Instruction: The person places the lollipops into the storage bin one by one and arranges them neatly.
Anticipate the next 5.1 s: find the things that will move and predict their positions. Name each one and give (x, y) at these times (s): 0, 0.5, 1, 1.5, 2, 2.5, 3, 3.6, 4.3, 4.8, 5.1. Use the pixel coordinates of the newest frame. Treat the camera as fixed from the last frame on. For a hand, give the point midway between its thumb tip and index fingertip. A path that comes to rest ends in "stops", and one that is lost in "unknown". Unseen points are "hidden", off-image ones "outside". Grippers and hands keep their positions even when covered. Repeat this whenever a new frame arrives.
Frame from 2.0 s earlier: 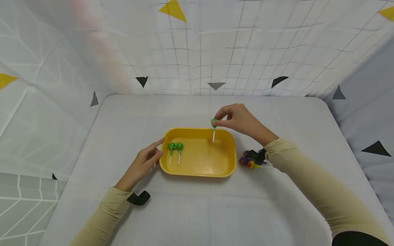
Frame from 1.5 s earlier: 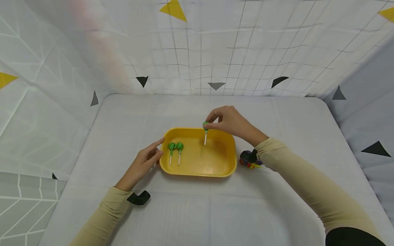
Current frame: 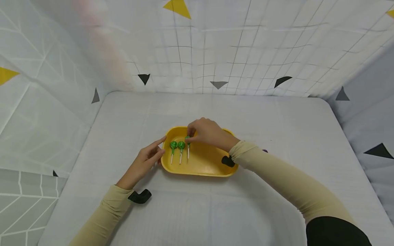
right hand: (191, 141) (191, 146) (190, 147) (191, 147) (193, 145) (193, 146) (190, 147) (191, 147) (191, 148) (195, 141) (202, 135)

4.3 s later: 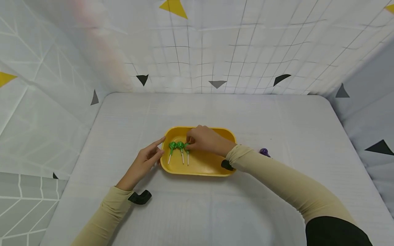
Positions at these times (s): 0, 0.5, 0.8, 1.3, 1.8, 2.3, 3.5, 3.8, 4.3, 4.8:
right hand: (190, 148) (194, 141) (200, 135) (216, 130) (232, 132) (247, 138) (268, 155) (268, 154) (268, 151) (268, 144)

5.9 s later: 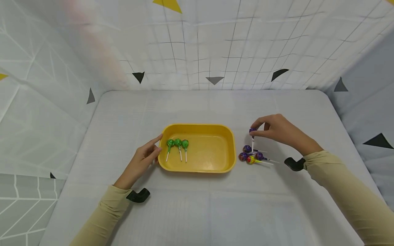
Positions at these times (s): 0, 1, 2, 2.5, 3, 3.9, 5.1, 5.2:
purple lollipop: (253, 135) (234, 131) (218, 132) (213, 136) (207, 139) (196, 143) (191, 148) (191, 148)
right hand: (256, 133) (237, 129) (220, 131) (215, 136) (209, 138) (198, 140) (194, 144) (193, 144)

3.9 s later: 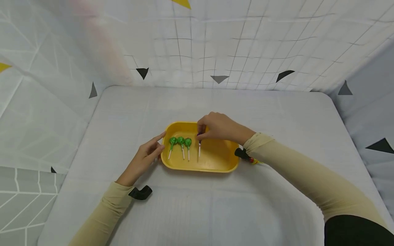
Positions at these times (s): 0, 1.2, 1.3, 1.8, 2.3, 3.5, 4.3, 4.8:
right hand: (202, 139) (198, 143) (197, 143) (197, 144) (198, 143) (205, 134) (224, 130) (238, 134)

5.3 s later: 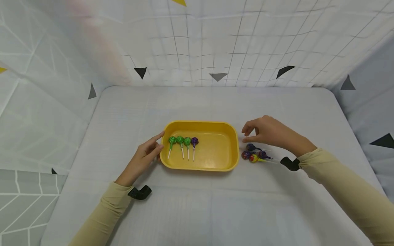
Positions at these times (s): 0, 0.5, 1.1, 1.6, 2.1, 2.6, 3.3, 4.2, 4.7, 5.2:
purple lollipop: (251, 148) (250, 147) (251, 147) (251, 146) (252, 144) (252, 141) (253, 142) (253, 138) (250, 137) (247, 135)
right hand: (248, 139) (252, 147) (254, 150) (254, 148) (253, 144) (254, 141) (253, 142) (255, 137) (253, 136) (251, 135)

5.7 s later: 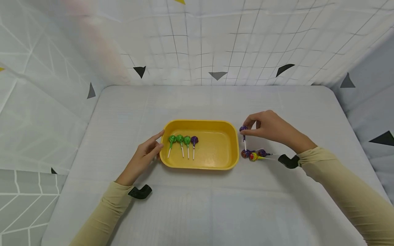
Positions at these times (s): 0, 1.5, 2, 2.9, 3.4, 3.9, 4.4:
purple lollipop: (243, 133) (220, 135) (213, 137) (204, 141) (202, 145) stops
right hand: (247, 133) (224, 135) (217, 137) (207, 139) (204, 140) stops

